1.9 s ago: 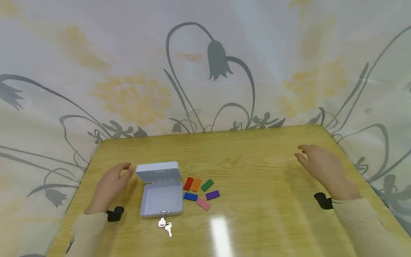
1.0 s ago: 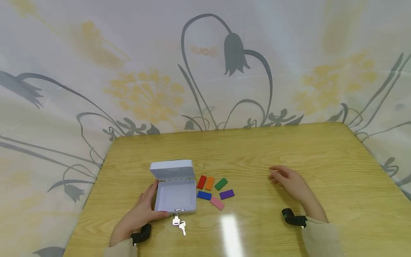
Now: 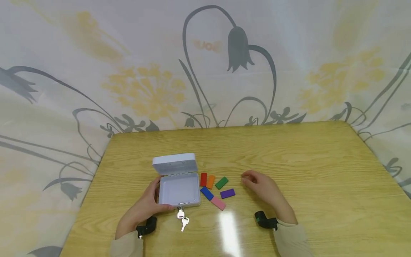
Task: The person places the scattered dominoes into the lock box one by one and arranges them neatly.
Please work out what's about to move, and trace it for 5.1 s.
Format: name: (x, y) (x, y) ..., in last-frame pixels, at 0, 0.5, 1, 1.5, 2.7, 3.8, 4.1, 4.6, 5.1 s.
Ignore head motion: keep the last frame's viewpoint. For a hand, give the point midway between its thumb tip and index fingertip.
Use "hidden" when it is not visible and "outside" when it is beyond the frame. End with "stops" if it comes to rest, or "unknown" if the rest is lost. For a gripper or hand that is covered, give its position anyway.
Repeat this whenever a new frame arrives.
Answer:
purple domino: (227, 193) (227, 193) (227, 194) (225, 194) (224, 195) (208, 189) (202, 187) (189, 183) (182, 185)
right hand: (243, 177) (234, 186) (234, 193) (236, 197) (225, 197) (209, 190) (203, 188) (190, 186) (184, 186)

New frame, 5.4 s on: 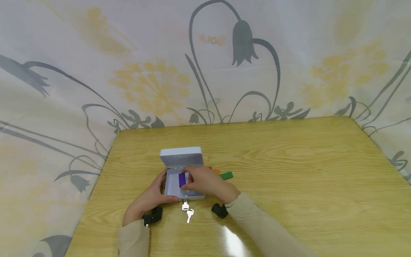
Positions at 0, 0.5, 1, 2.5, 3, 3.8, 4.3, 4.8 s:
purple domino: (182, 180) (177, 182) (174, 182) stops
right hand: (184, 181) (180, 182) (176, 183) (175, 184) (176, 181) (193, 176) (212, 177) (222, 180)

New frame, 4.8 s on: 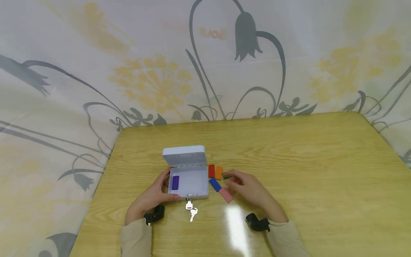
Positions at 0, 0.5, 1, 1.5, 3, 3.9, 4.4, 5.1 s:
pink domino: (226, 195) (226, 195) (225, 195) (226, 195) (225, 193) (223, 183) (218, 183) (210, 179)
right hand: (225, 179) (227, 186) (227, 193) (227, 195) (227, 194) (225, 184) (220, 183) (212, 180)

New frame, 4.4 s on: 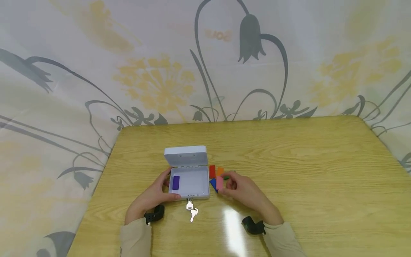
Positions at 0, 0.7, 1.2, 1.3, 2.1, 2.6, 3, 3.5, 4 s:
pink domino: (220, 183) (212, 179) (204, 177) (202, 176) (188, 177) (184, 177) (181, 178) stops
right hand: (221, 184) (213, 180) (205, 177) (203, 176) (190, 178) (186, 178) (184, 178) (184, 179) (186, 181)

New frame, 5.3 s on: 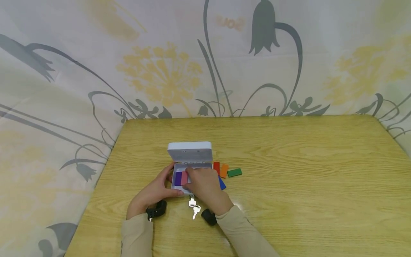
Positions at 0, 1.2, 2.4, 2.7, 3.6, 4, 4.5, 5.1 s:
right hand: (189, 179) (186, 178) (202, 177) (214, 169) (239, 162) (241, 164) (236, 167) (233, 164)

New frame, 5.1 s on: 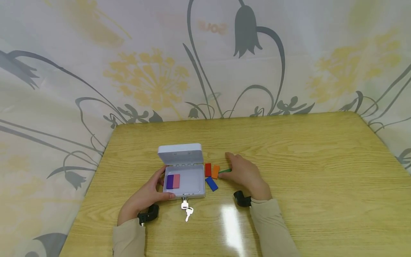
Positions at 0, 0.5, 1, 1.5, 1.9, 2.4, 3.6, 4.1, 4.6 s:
green domino: (225, 171) (226, 170) (225, 167) (225, 166) (225, 165) (225, 165) (225, 165) (223, 163) (221, 162)

